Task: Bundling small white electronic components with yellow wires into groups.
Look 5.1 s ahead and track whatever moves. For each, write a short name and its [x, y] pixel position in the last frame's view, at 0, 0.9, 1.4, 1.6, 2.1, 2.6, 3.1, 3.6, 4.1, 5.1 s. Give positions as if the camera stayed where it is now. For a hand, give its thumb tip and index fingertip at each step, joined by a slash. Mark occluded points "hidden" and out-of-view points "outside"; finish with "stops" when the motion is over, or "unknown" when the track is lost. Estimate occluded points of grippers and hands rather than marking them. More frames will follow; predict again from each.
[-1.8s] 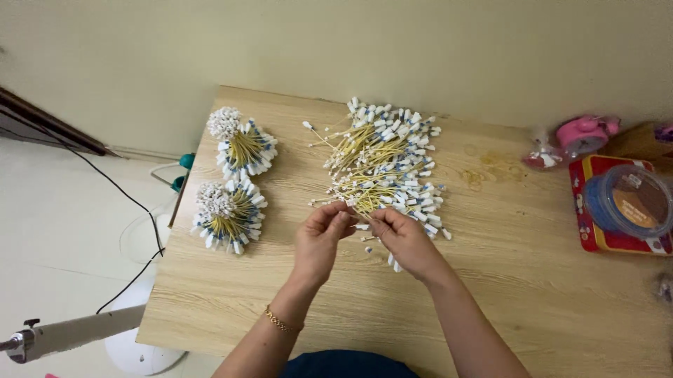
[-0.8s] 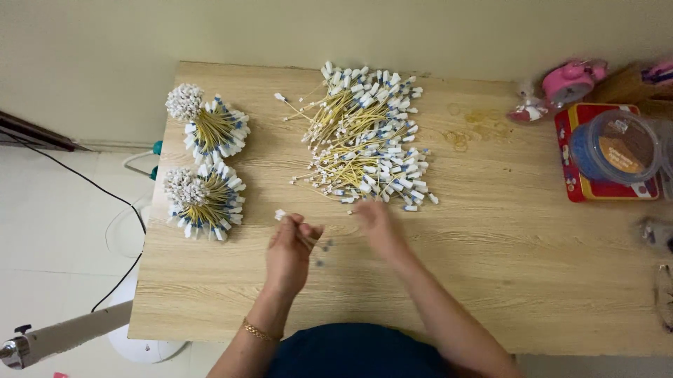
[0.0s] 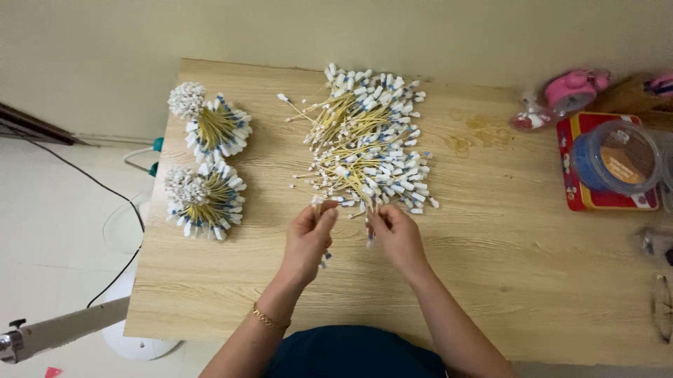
bundle of yellow wires with white connectors: [321, 229] [342, 248] [314, 243] [328, 244] [298, 255] [301, 241] [302, 215] [298, 168] [341, 186] [341, 231]
small bunch of yellow wires with white connectors: hidden hidden hidden hidden hidden [379, 168] [401, 159] [372, 190] [369, 205] hidden
left hand: [333, 211]/[336, 205] [346, 242]/[359, 244] [328, 243]/[334, 233] [343, 239]/[347, 234] [288, 227]/[305, 237] [297, 219]/[309, 213] [300, 193]/[314, 185] [304, 160]/[324, 148] [334, 185]/[350, 181] [348, 212]/[365, 228]
right hand: [371, 220]/[370, 222] [350, 256]/[340, 241] [358, 229]/[356, 220] [336, 255]/[336, 249] [355, 183]/[352, 161] [368, 164]/[360, 155] [392, 148]/[376, 149] [367, 183]/[357, 178] [370, 201]/[354, 198] [327, 245]/[318, 186]

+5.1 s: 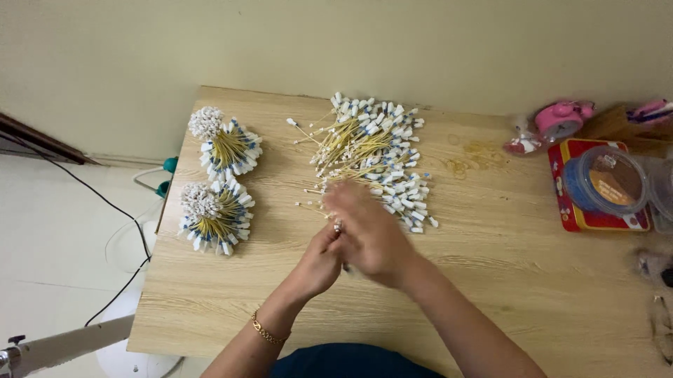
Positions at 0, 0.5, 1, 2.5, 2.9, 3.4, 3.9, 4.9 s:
bundle of yellow wires with white connectors: [341, 244] [284, 280] [295, 283] [300, 286] [301, 284] [309, 277] [309, 279] [336, 255]
small bunch of yellow wires with white connectors: hidden hidden hidden [390, 179] [378, 233] [378, 241] [373, 241] hidden
left hand: [347, 226]/[362, 240] [279, 252]/[289, 256] [289, 255]/[300, 259] [296, 261]/[309, 265] [298, 259]/[311, 264] [305, 251]/[316, 256] [307, 254]/[321, 257] [343, 253]/[351, 256]
right hand: [328, 253]/[321, 199] [378, 250]/[388, 258] [372, 257]/[373, 251] [382, 170]/[376, 165] [368, 217]/[367, 225] [370, 240]/[367, 237] [368, 229]/[363, 230] [321, 248]/[340, 220]

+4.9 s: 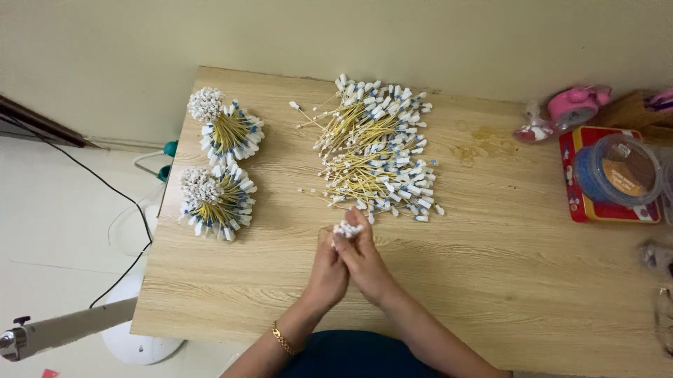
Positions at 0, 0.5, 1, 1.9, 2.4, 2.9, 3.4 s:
bundle of yellow wires with white connectors: [345, 244] [328, 279] [307, 273] [319, 277] stops
small bunch of yellow wires with white connectors: hidden hidden hidden [399, 150] [415, 174] [441, 184] [374, 238]
left hand: [352, 241]/[360, 244] [323, 249]/[334, 257] [303, 245]/[312, 251] [315, 247]/[328, 254] [318, 248]/[330, 254] [320, 250]/[331, 256] [315, 248]/[326, 253]
right hand: [330, 236]/[349, 207] [357, 221]/[352, 211] [375, 170]/[355, 147] [397, 146]/[412, 137] [422, 170]/[406, 152] [454, 170]/[437, 169] [367, 236]/[366, 224]

